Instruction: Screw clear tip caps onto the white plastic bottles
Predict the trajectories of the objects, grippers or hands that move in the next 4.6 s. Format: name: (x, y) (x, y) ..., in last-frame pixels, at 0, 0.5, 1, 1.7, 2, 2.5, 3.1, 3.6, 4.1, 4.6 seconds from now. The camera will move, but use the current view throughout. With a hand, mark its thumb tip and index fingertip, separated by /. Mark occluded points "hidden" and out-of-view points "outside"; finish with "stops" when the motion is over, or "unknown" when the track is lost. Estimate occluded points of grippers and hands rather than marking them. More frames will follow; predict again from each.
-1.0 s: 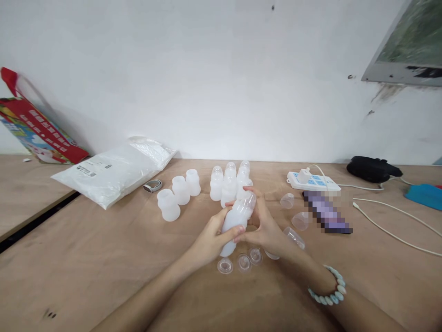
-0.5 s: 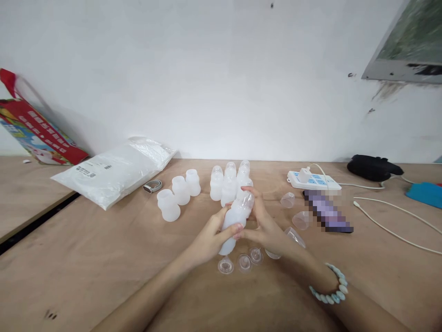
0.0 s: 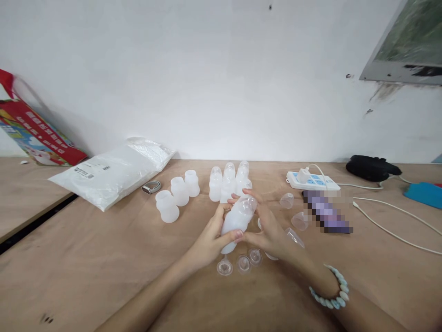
white plastic bottle with clear cap: (238, 221) (287, 176) (258, 189) (256, 186) stops
white plastic bottle: (192, 183) (192, 183) (192, 183) (203, 183) (208, 208) stops
clear screw collar ring: (260, 223) (260, 223) (260, 223) (260, 223) (265, 222) (266, 215) (245, 225) (233, 230) (242, 225) (231, 235)
clear silicone nipple tip: (224, 267) (224, 267) (224, 267) (224, 267) (224, 267) (224, 267) (232, 241) (229, 236) stops
left hand: (242, 229)/(237, 212) (222, 207)/(218, 197) (193, 187)/(197, 168) (205, 184)/(200, 165) (209, 209)/(208, 193) (231, 254)/(235, 233) (237, 242)/(239, 238) (231, 234)/(225, 231) (231, 231)/(220, 233) (236, 235)/(223, 236)
right hand: (232, 235)/(238, 196) (279, 185)/(324, 153) (253, 197)/(257, 192) (267, 197)/(268, 199) (264, 229)/(261, 219) (262, 222)/(262, 219) (246, 234)/(238, 221) (238, 235)/(230, 228) (238, 240)/(230, 225) (228, 250)/(224, 229)

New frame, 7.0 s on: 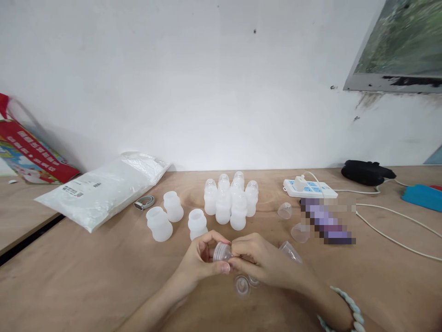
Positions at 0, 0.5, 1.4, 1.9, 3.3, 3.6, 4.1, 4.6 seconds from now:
white plastic bottle: (198, 224) (198, 224) (198, 224) (204, 232) (218, 267) (218, 282) (222, 280) (224, 254)
clear screw collar ring: (221, 252) (221, 252) (223, 253) (233, 232) (231, 235) (236, 245) (240, 244) (235, 239)
clear silicone nipple tip: (228, 253) (228, 254) (233, 252) (240, 231) (236, 225) (241, 236) (244, 238) (241, 231)
clear dome cap: (290, 252) (290, 252) (290, 252) (290, 252) (290, 252) (290, 252) (290, 252) (272, 249)
left hand: (233, 268)/(229, 248) (230, 263)/(226, 248) (216, 248)/(221, 248) (215, 236)/(211, 224) (230, 269)/(230, 261) (232, 281)/(235, 274) (235, 282)/(235, 271) (226, 260)/(225, 249)
right hand: (228, 261)/(243, 273) (228, 260)/(250, 267) (222, 267)/(220, 246) (236, 240)/(228, 223) (259, 203)/(246, 209) (239, 258)/(229, 233) (232, 253)/(237, 243) (255, 231)/(252, 218)

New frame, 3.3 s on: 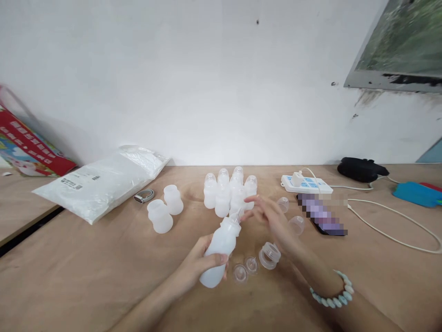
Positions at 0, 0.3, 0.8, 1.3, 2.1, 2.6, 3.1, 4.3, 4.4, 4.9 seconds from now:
white plastic bottle: (218, 255) (219, 268) (222, 267) (223, 244) (223, 249) (225, 251) (220, 247) (206, 206) stops
clear screw collar ring: (231, 226) (236, 235) (239, 234) (234, 230) (237, 239) (238, 242) (225, 232) (205, 195) stops
clear silicone nipple tip: (235, 217) (241, 227) (243, 229) (240, 223) (246, 235) (247, 240) (229, 224) (204, 190) stops
clear dome cap: (287, 243) (287, 243) (287, 243) (272, 240) (248, 235) (248, 242) (229, 225) (204, 189) stops
left hand: (229, 258)/(229, 251) (232, 268)/(234, 262) (235, 269)/(234, 260) (226, 250)/(224, 240) (223, 258)/(226, 247) (225, 263)/(230, 247) (236, 254)/(232, 235) (196, 203)/(188, 192) (196, 206)/(192, 198) (246, 292)/(244, 272)
right hand: (258, 196)/(245, 202) (239, 247)/(229, 224) (232, 243)/(236, 234) (253, 222)/(251, 211) (247, 247)/(241, 231) (241, 251)/(234, 234) (225, 235)/(223, 221) (268, 195)/(266, 197) (261, 210)/(263, 213) (276, 261)/(268, 249)

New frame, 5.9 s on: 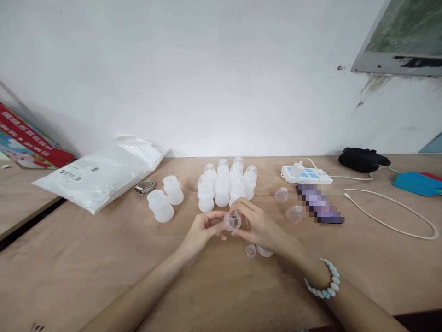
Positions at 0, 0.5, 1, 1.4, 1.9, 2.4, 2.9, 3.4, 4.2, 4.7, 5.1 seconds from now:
white plastic bottle: (160, 206) (160, 206) (160, 206) (160, 206) (160, 206) (160, 206) (160, 210) (220, 252) (227, 233) stops
clear screw collar ring: (233, 220) (229, 221) (226, 224) (225, 225) (223, 221) (229, 218) (230, 219) (227, 228) (232, 222) stops
clear silicone nipple tip: (230, 221) (232, 220) (233, 222) (233, 224) (232, 221) (239, 219) (238, 220) (236, 223) (236, 217) stops
left hand: (234, 225)/(237, 219) (233, 222)/(232, 218) (240, 234)/(233, 217) (239, 236)/(232, 221) (235, 233)/(229, 217) (209, 204)/(205, 192) (171, 203)/(157, 186) (231, 262)/(228, 218) (245, 248)/(241, 219) (244, 247)/(243, 219) (244, 246)/(241, 223)
right hand: (234, 231)/(231, 221) (229, 223)/(238, 226) (229, 220)/(238, 231) (232, 221)/(240, 234) (235, 218)/(239, 232) (228, 230)/(226, 214) (229, 229)/(227, 213) (230, 239)/(221, 216) (236, 234)/(232, 215) (235, 231)/(227, 216) (227, 239)/(222, 204)

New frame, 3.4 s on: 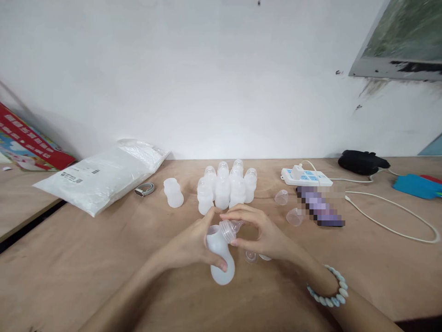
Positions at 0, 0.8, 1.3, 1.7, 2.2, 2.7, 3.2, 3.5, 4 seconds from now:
white plastic bottle: (220, 255) (227, 236) (229, 235) (228, 236) (227, 235) (228, 244) (229, 237) (227, 235) (225, 234)
clear screw collar ring: (227, 231) (232, 225) (232, 225) (231, 226) (229, 225) (239, 228) (236, 225) stops
clear silicone nipple tip: (236, 226) (236, 220) (233, 220) (232, 220) (230, 221) (245, 222) (241, 217) stops
clear dome cap: (281, 197) (281, 197) (281, 197) (281, 197) (281, 197) (281, 197) (281, 197) (281, 197) (254, 201)
left hand: (231, 265)/(228, 221) (245, 251)/(241, 221) (244, 250)/(243, 222) (244, 249)/(241, 225) (244, 251)/(241, 231) (239, 262)/(238, 250) (230, 245)/(228, 237) (233, 243)/(231, 234) (226, 247)/(225, 237)
right hand: (230, 243)/(221, 218) (236, 237)/(232, 218) (236, 234)/(228, 219) (227, 242)/(222, 207) (238, 234)/(230, 200) (230, 234)/(235, 236) (244, 207)/(241, 217) (282, 196)/(279, 186) (253, 205)/(250, 194)

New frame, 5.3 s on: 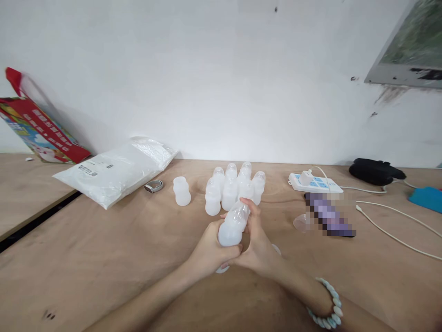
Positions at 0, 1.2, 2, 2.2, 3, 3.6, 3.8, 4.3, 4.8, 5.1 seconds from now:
white plastic bottle: (230, 234) (276, 191) (263, 202) stops
clear screw collar ring: (236, 219) (286, 182) (267, 192) stops
clear screw collar ring: (276, 251) (276, 251) (282, 257) (280, 251) (259, 255) (252, 252) (253, 254) stops
clear silicone nipple tip: (241, 210) (293, 177) (270, 187) stops
clear silicone nipple tip: (257, 258) (257, 258) (257, 258) (257, 258) (252, 253) (246, 249) (248, 251) stops
clear dome cap: (241, 210) (293, 176) (270, 186) stops
left hand: (240, 253)/(244, 240) (183, 188)/(161, 173) (205, 207)/(189, 189) (250, 253)/(256, 233) (254, 267)/(250, 236) (261, 267)/(253, 256) (260, 271)/(253, 255) (259, 271)/(254, 252) (255, 284)/(248, 233) (194, 190)/(170, 176)
right hand: (217, 268)/(238, 201) (270, 193)/(286, 177) (277, 264)/(278, 242) (277, 261)/(275, 243) (257, 273)/(253, 246) (252, 249)/(256, 255) (252, 250)/(256, 257) (255, 249)/(262, 253) (251, 267)/(255, 244) (252, 274)/(252, 249)

